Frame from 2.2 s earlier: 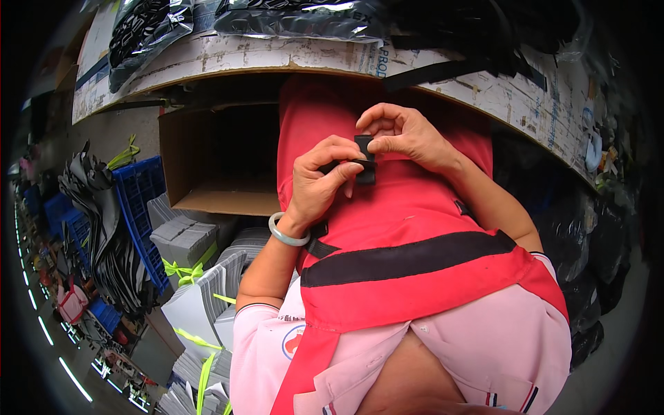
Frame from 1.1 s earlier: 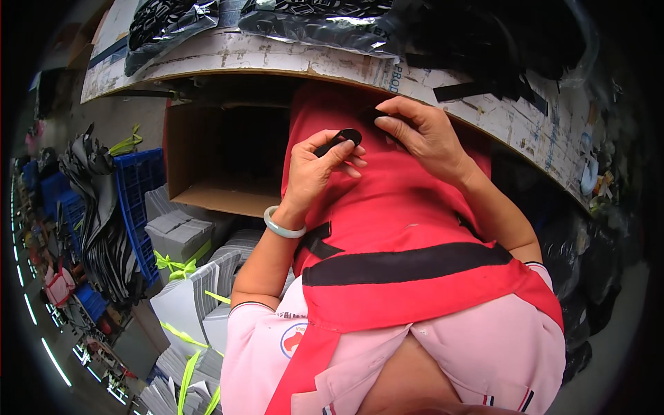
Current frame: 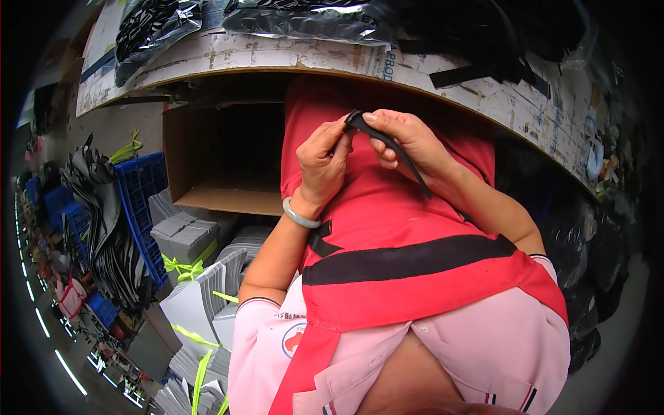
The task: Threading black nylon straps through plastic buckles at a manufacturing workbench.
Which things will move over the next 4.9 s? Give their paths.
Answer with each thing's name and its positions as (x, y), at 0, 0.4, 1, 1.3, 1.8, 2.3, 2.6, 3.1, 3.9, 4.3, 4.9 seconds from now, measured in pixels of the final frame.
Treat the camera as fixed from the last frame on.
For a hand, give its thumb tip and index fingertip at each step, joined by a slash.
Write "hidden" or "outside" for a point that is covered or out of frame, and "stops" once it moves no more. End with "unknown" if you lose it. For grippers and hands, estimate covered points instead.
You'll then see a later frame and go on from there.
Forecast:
black nylon strap: (394, 148) (385, 151) (369, 133) (368, 148) (360, 147) hidden hidden hidden hidden hidden hidden
black nylon strap: (460, 76) (460, 76) (460, 76) (460, 76) (460, 76) (448, 84) (398, 153) (398, 160) (395, 155) (366, 125) (368, 140)
black plastic buckle: (354, 119) (358, 121) (364, 120) (369, 142) (355, 169) hidden hidden hidden hidden hidden hidden
black plastic buckle: (331, 150) (334, 156) hidden hidden hidden (297, 145) (353, 133) (351, 125) (357, 127) (359, 117) (370, 144)
left hand: (352, 133)/(353, 121) (347, 129)/(356, 121) (355, 129)/(357, 116) (357, 146)/(363, 136) (340, 170)/(347, 161) (293, 162)/(287, 135) (350, 140)/(358, 124) (349, 130)/(361, 126) (351, 137)/(357, 122) (347, 119)/(354, 113) (358, 152)/(364, 140)
right hand: (371, 116)/(369, 131) (368, 120)/(361, 122) (375, 126)/(379, 119) (375, 129)/(374, 137) (371, 128)/(376, 121) (439, 107)/(430, 95) (384, 134)/(376, 121) (372, 128)/(371, 142) (373, 117)/(362, 122) (379, 130)/(378, 122) (376, 131)/(373, 134)

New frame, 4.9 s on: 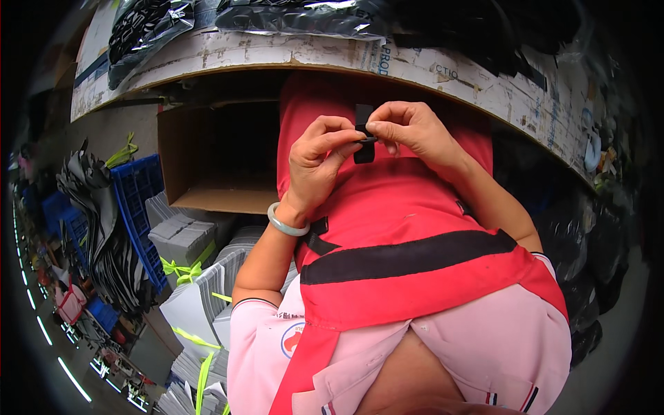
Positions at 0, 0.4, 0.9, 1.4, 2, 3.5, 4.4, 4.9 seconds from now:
black nylon strap: hidden hidden hidden hidden hidden hidden (446, 55) (428, 52)
handful of black plastic buckles: hidden hidden hidden outside (317, 15) (354, 135) (360, 133) (363, 130)
left hand: (355, 147)/(360, 135) (351, 158)/(357, 148) (247, 111)/(238, 88) outside outside (351, 99)/(362, 110) (359, 105)/(367, 112) (374, 106)/(375, 114)
right hand: (373, 125)/(370, 129) (366, 118)/(371, 113) (356, 140)/(352, 133) (364, 143)/(360, 136) (374, 99)/(369, 82) (371, 152)/(376, 129) (435, 62)/(436, 49) (451, 53)/(452, 41)

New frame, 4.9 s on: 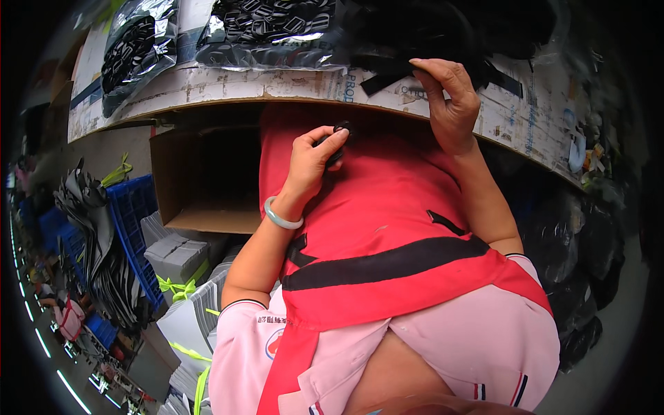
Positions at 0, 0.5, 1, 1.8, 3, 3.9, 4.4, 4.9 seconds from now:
black nylon strap: (389, 78) (363, 138) (364, 145) (351, 152) (344, 150) (350, 175) (328, 178) hidden
handful of black plastic buckles: (334, 156) (322, 149) (315, 144) (325, 162) (305, 155) (319, 190) (294, 191) (279, 177)
black plastic buckle: (343, 129) (342, 134) (338, 122) (335, 135) (334, 134) (357, 198) (328, 201) hidden
left hand: (343, 133)/(345, 139) (344, 142)/(345, 138) (338, 135)/(334, 127) (332, 137)/(338, 131) (331, 143)/(331, 132) (342, 198)/(354, 191) (313, 203)/(317, 191) (264, 147)/(273, 145)
right hand: (412, 76)/(411, 64) (361, 127)/(359, 130) (363, 131)/(361, 140) (349, 139)/(343, 134) (349, 150)/(359, 161) (351, 149)/(350, 156) (331, 156)/(337, 145) (311, 198)/(295, 188)

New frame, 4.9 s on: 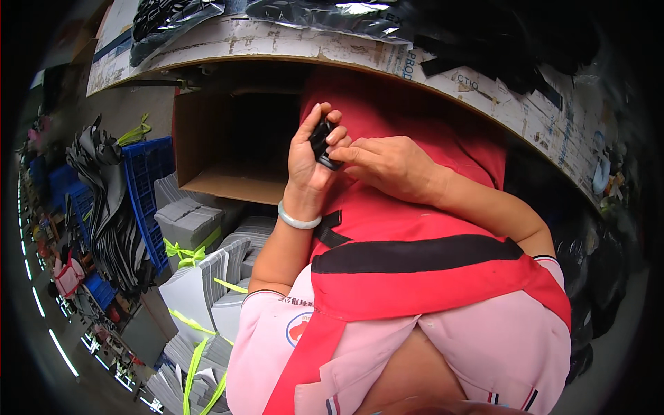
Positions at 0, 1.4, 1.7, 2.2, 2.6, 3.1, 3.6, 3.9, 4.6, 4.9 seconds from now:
black nylon strap: hidden (494, 79) (422, 147) (415, 134) (409, 140) (396, 122) (396, 134) (393, 134) (393, 140) (286, 128)
handful of black plastic buckles: (324, 143) (372, 139) (366, 127) (370, 131) (369, 136) (359, 125) (354, 139) (361, 141) (358, 154) (254, 172)
black plastic buckle: hidden (386, 105) (391, 102) (392, 105) (386, 107) (391, 108) (394, 121) (397, 151) (394, 166) (297, 146)
left hand: (311, 109)/(323, 109) (382, 112)/(389, 119) (389, 117)/(392, 108) (385, 119)/(389, 106) (378, 108)/(386, 107) (383, 113)/(385, 105) (385, 129)/(391, 115) (385, 154)/(397, 144) (379, 169)/(389, 159) (282, 163)/(276, 140)
right hand: (356, 170)/(342, 156) (496, 46)/(493, 33) (410, 108)/(406, 119) (409, 98)/(403, 84) (400, 110)/(394, 107) (407, 125)/(412, 114) (406, 115)/(398, 119) (405, 125)/(403, 128) (401, 117)/(403, 115) (375, 141)/(371, 130)

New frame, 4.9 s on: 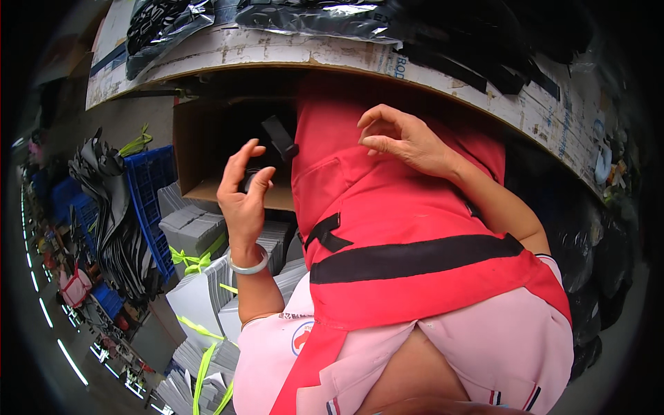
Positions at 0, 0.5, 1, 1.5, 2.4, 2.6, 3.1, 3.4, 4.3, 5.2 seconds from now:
black nylon strap: hidden hidden hidden (422, 42) (443, 59) (419, 137) (424, 150) (417, 150) (386, 107) (387, 123)
handful of black plastic buckles: (249, 181) (349, 164) (347, 166) (351, 152) (362, 145) (364, 145) (361, 136) (359, 131) (354, 142) (346, 135)
black plastic buckle: hidden (359, 146) (358, 137) (359, 119) (372, 106) (378, 104) (383, 103) (385, 104) (375, 102) (381, 108)
left hand: (276, 170)/(269, 148) (342, 130)/(357, 119) (355, 134)/(366, 140) (344, 115)/(368, 118) (372, 114)/(381, 120) (377, 116)/(384, 119) (382, 116)/(389, 120) (383, 119)/(390, 115) (367, 108)/(375, 108) (373, 121)/(374, 107)
right hand: (367, 142)/(363, 132) (362, 150)/(365, 151) (375, 134)/(376, 132) (426, 58)/(428, 49) (443, 59)/(440, 49) (404, 105)/(401, 106) (407, 112)/(405, 124) (402, 113)/(401, 127) (399, 114)/(395, 103) (393, 123)/(393, 104)

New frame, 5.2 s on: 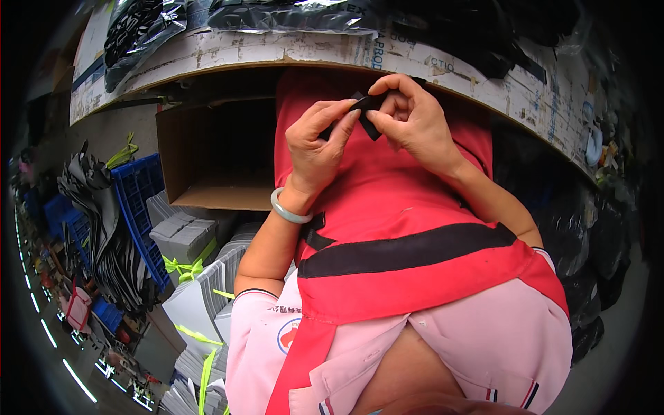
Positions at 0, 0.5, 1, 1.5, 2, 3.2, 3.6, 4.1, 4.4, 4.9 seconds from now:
black nylon strap: (368, 116) (368, 126) (289, 140) hidden hidden hidden hidden hidden hidden hidden
black nylon strap: (406, 136) (406, 136) (406, 132) (407, 129) (383, 138) (387, 136) (383, 140) (377, 140) (384, 148) (372, 117)
handful of black plastic buckles: (327, 132) (290, 153) (255, 175) (326, 145) (335, 147) (335, 141) (344, 144) (340, 144) (348, 147) (353, 147)
black plastic buckle: (361, 102) (373, 139) (294, 161) hidden hidden hidden hidden hidden hidden hidden
black plastic buckle: hidden hidden hidden hidden (347, 130) (363, 110) (365, 119) (363, 118) (365, 122) (365, 113)
left hand: (354, 116)/(354, 101) (357, 144)/(367, 134) (280, 161)/(281, 147) (340, 134)/(342, 117) (344, 115)/(355, 109) (354, 124)/(355, 110) (347, 113)/(361, 119) (342, 112)/(358, 119) (351, 118)/(363, 125) (360, 116)/(369, 122)
right hand: (374, 116)/(374, 97) (377, 113)/(374, 114) (387, 123)/(393, 121) (402, 105)/(398, 102) (376, 128)/(361, 112) (375, 99)/(369, 104) (372, 107)/(361, 109) (374, 100)/(361, 103) (363, 112)/(366, 110) (375, 104)/(373, 103)

